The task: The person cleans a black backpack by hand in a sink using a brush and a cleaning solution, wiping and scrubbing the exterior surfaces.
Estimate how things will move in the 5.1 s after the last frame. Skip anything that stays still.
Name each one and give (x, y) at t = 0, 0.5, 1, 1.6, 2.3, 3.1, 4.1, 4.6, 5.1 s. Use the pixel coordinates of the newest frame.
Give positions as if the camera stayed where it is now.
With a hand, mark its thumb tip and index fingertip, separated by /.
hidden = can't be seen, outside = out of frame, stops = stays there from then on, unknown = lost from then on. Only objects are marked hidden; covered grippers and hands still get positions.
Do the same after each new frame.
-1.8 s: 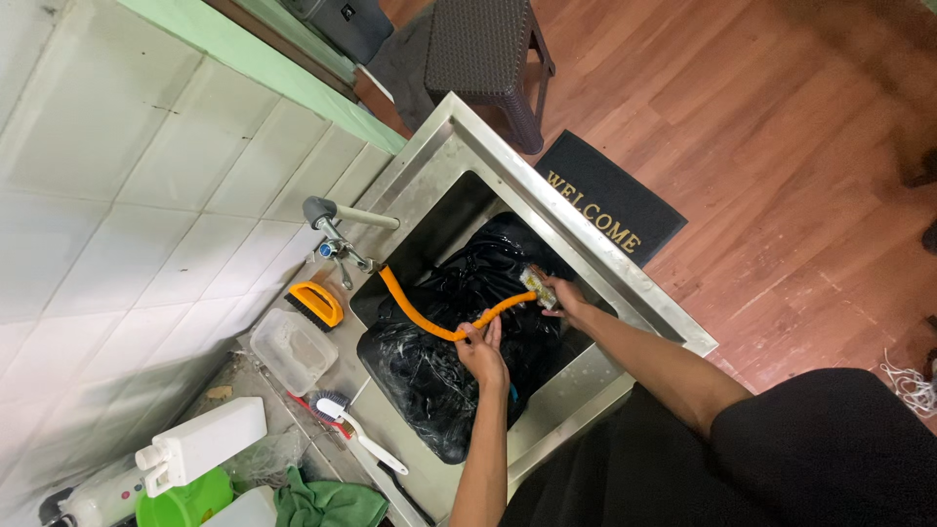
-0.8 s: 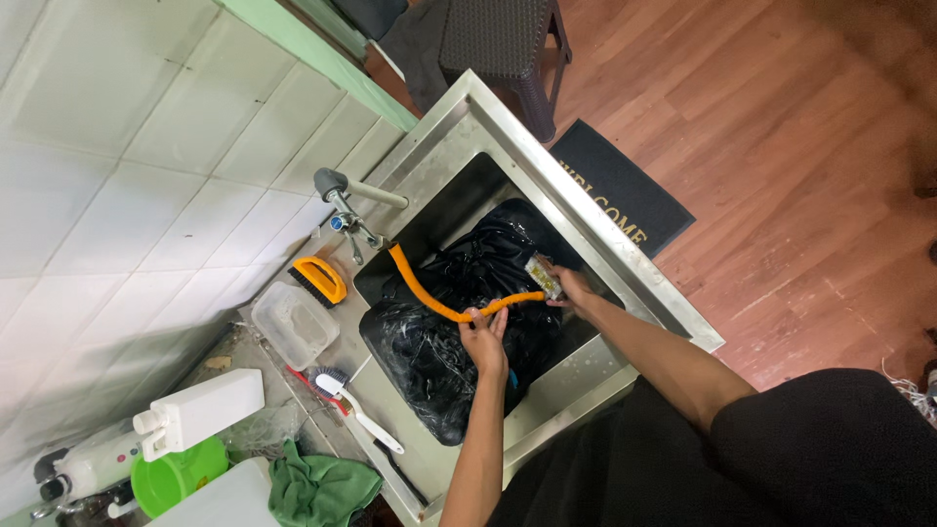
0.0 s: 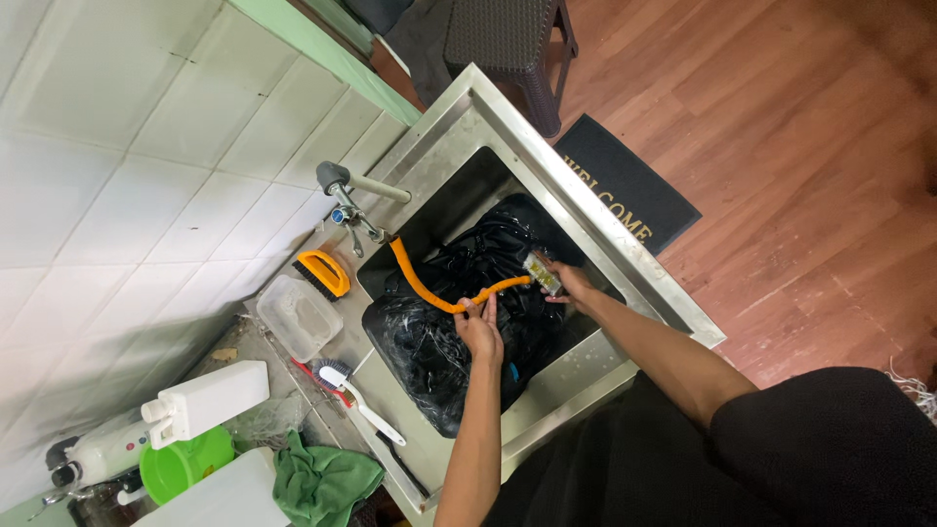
black backpack: (461, 312) (461, 312) (461, 312) (461, 312) (461, 312) (461, 312) (461, 312) (465, 329) (472, 330)
wooden scrub brush: (542, 274) (542, 281) (541, 281) (540, 274) (541, 280) (521, 283) (505, 307) (300, 329) (307, 315)
orange hose: (449, 307) (444, 308) (445, 309) (449, 309) (439, 307) (421, 240) stops
left hand: (464, 300)/(469, 299) (454, 298)/(456, 297) (458, 300)/(460, 298) (462, 300)/(464, 297) (449, 297)/(449, 295) (382, 256)/(319, 246) (361, 322)/(354, 312) (401, 396)/(376, 381) (425, 420)/(409, 390)
right hand: (545, 264)/(547, 270) (546, 273)/(550, 276) (544, 275)/(549, 274) (544, 268)/(549, 271) (546, 273)/(549, 274) (518, 307)/(494, 250) (498, 324)/(495, 274) (291, 351)/(288, 302) (314, 321)/(299, 309)

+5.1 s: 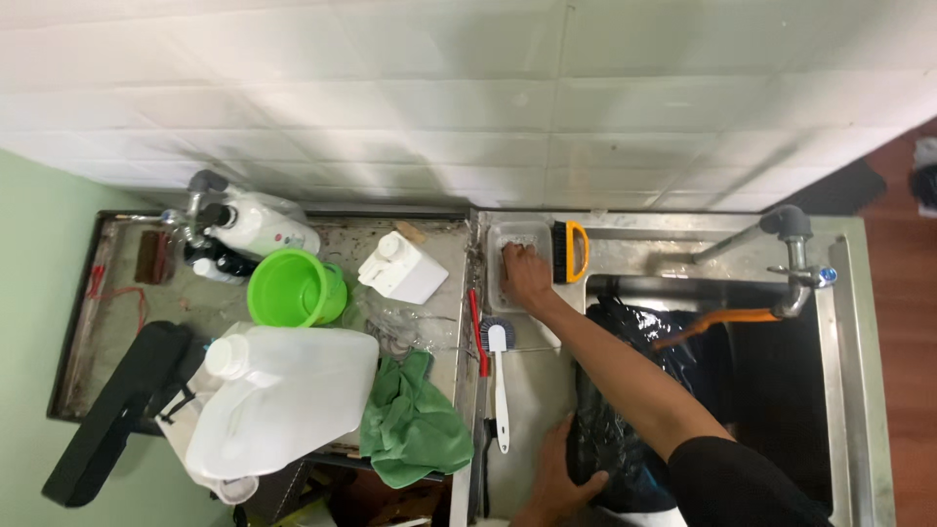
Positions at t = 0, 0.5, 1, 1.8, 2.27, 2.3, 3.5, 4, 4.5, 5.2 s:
black backpack: (632, 403) (637, 400) (605, 408) (618, 397) stops
wooden scrub brush: (512, 265) (594, 318) (664, 356) hidden hidden hidden (648, 346) (651, 354) (648, 357) (654, 361)
left hand: (605, 466)/(570, 414) (590, 464)/(564, 413) (582, 473)/(557, 426) (587, 461)/(560, 412) (589, 460)/(567, 412) (588, 459)/(566, 411) (591, 460)/(569, 411) stops
right hand: (513, 275)/(511, 254) (580, 327)/(598, 291) (653, 360)/(660, 340) (675, 393)/(685, 365) (694, 384)/(708, 370) (695, 387)/(711, 375) (641, 348)/(650, 326) (652, 338)/(653, 332) (650, 350)/(649, 359) (654, 372)/(656, 360)

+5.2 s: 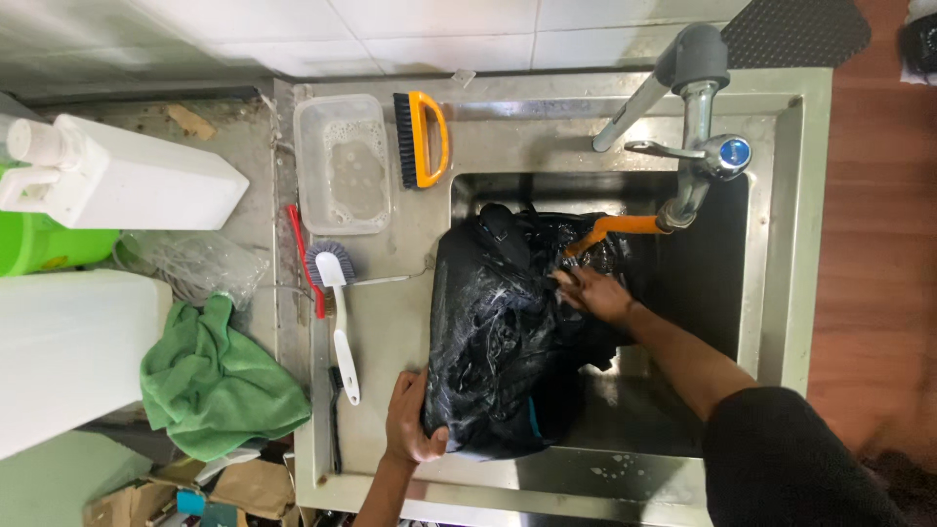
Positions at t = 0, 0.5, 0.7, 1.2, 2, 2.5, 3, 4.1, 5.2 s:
wooden scrub brush: (565, 284) hidden hidden hidden hidden hidden (569, 264) hidden hidden
right hand: (563, 297)/(567, 283) (583, 245)/(571, 242) (595, 263)/(611, 259) (610, 298)/(628, 272) (615, 269)/(613, 250) (612, 298)/(615, 288) (565, 268)/(556, 248) (622, 281)/(626, 243) (638, 319)/(632, 297)

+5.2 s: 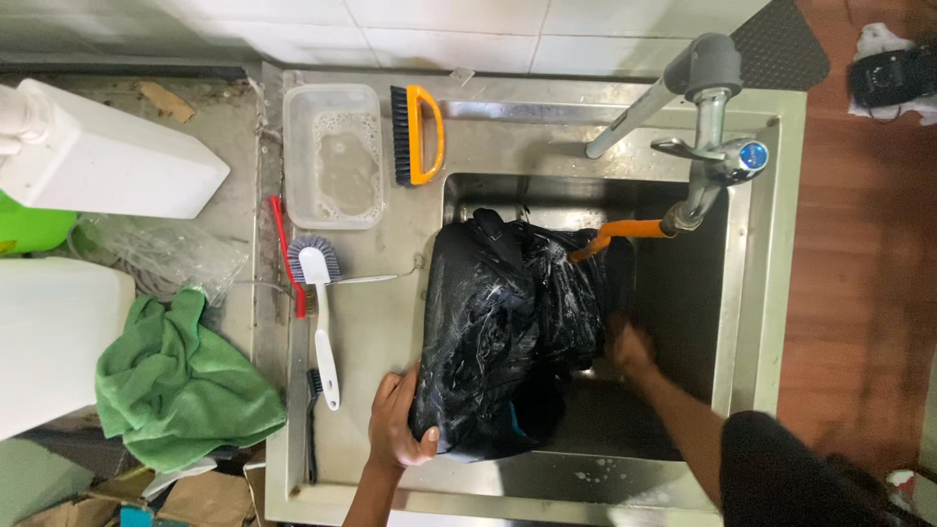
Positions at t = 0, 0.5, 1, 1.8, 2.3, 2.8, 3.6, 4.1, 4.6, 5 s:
black backpack: (505, 331) (507, 324) (506, 321) (516, 326) (555, 328) (496, 311) (510, 321) (507, 332) (523, 335) (527, 346)
wooden scrub brush: hidden hidden hidden (548, 309) (608, 375) (695, 402) (583, 405) (536, 403) (533, 424) (510, 439)
left hand: (435, 426)/(420, 365) (433, 422)/(421, 364) (438, 420)/(422, 360) (440, 421)/(424, 362) (508, 384)/(487, 357) (522, 310)/(517, 300) (491, 361)/(494, 361) (482, 373)/(489, 383) (477, 386)/(497, 375) (481, 398)/(502, 388)
right hand: (619, 326)/(614, 305) (602, 338)/(598, 315) (610, 324)/(613, 307) (544, 318)/(544, 301) (606, 394)/(601, 357) (679, 399)/(707, 371) (568, 410)/(565, 377) (527, 405)/(529, 376) (526, 427)/(530, 390) (502, 437)/(506, 404)

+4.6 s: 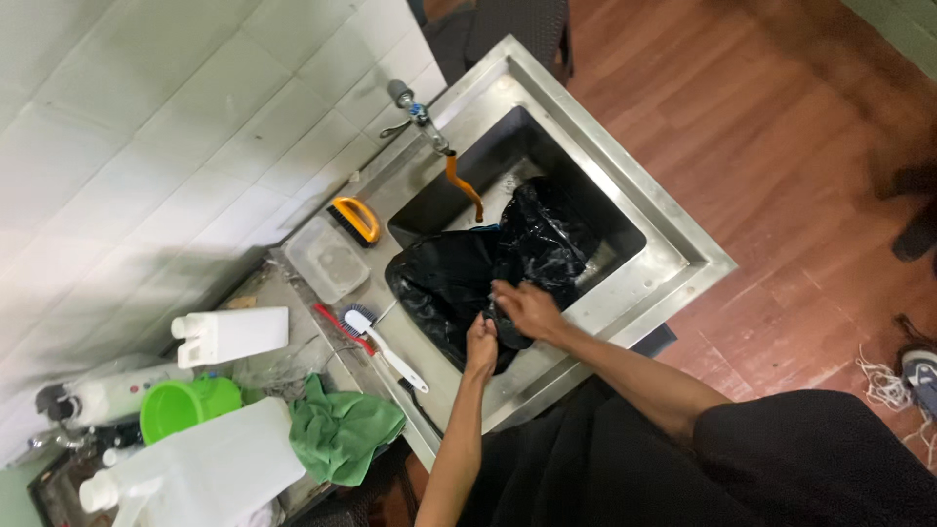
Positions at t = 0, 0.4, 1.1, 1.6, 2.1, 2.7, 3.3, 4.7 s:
black backpack: (490, 271) (491, 272) (488, 275) (491, 277) (488, 280) (503, 273) (509, 269) (508, 279)
wooden scrub brush: (505, 299) (499, 316) (516, 316) (545, 290) (562, 250) (593, 219) (607, 201) (553, 295)
left hand: (489, 318)/(496, 304) (490, 319)/(500, 306) (484, 311)/(489, 296) (498, 295)/(503, 290) (533, 243)/(539, 254) (522, 305)/(530, 311) (571, 207)/(562, 205) (550, 276)/(546, 289)
right hand: (500, 302)/(490, 284) (490, 315)/(485, 301) (505, 328)/(511, 315) (538, 300)/(529, 284) (552, 268)/(544, 235) (578, 234)/(565, 205) (598, 227)/(583, 180) (550, 308)/(547, 290)

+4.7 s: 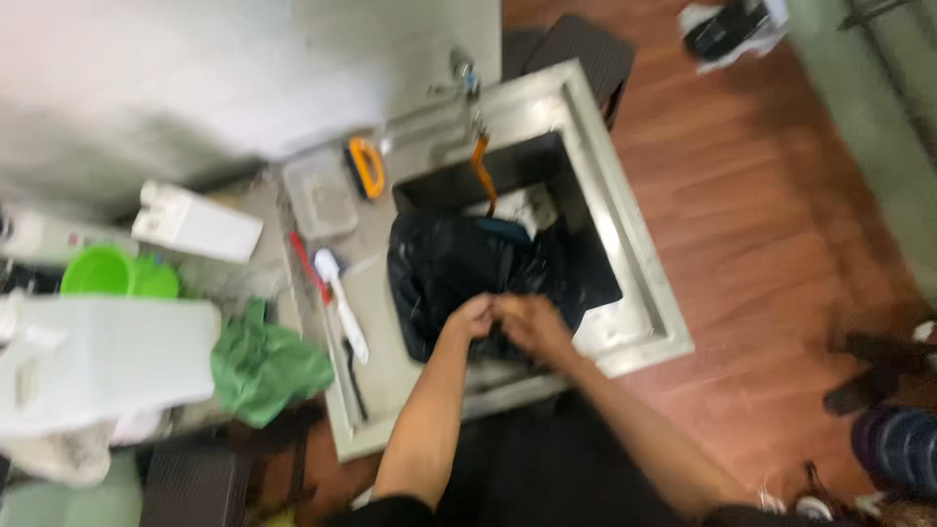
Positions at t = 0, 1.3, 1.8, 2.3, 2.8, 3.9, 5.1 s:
wooden scrub brush: (512, 309) (502, 293) (502, 291) (513, 275) (522, 275) (533, 269) (521, 293)
left hand: (515, 293)/(508, 303) (468, 270)/(505, 301) (469, 263)/(511, 296) (475, 260)/(508, 284) (507, 267)/(508, 286) (489, 266)/(522, 294) (495, 262)/(520, 295)
right hand: (505, 320)/(509, 302) (497, 304)/(486, 293) (501, 298)/(488, 286) (520, 288)/(506, 280) (523, 284)/(509, 274) (529, 278)/(520, 267) (521, 303)/(517, 293)

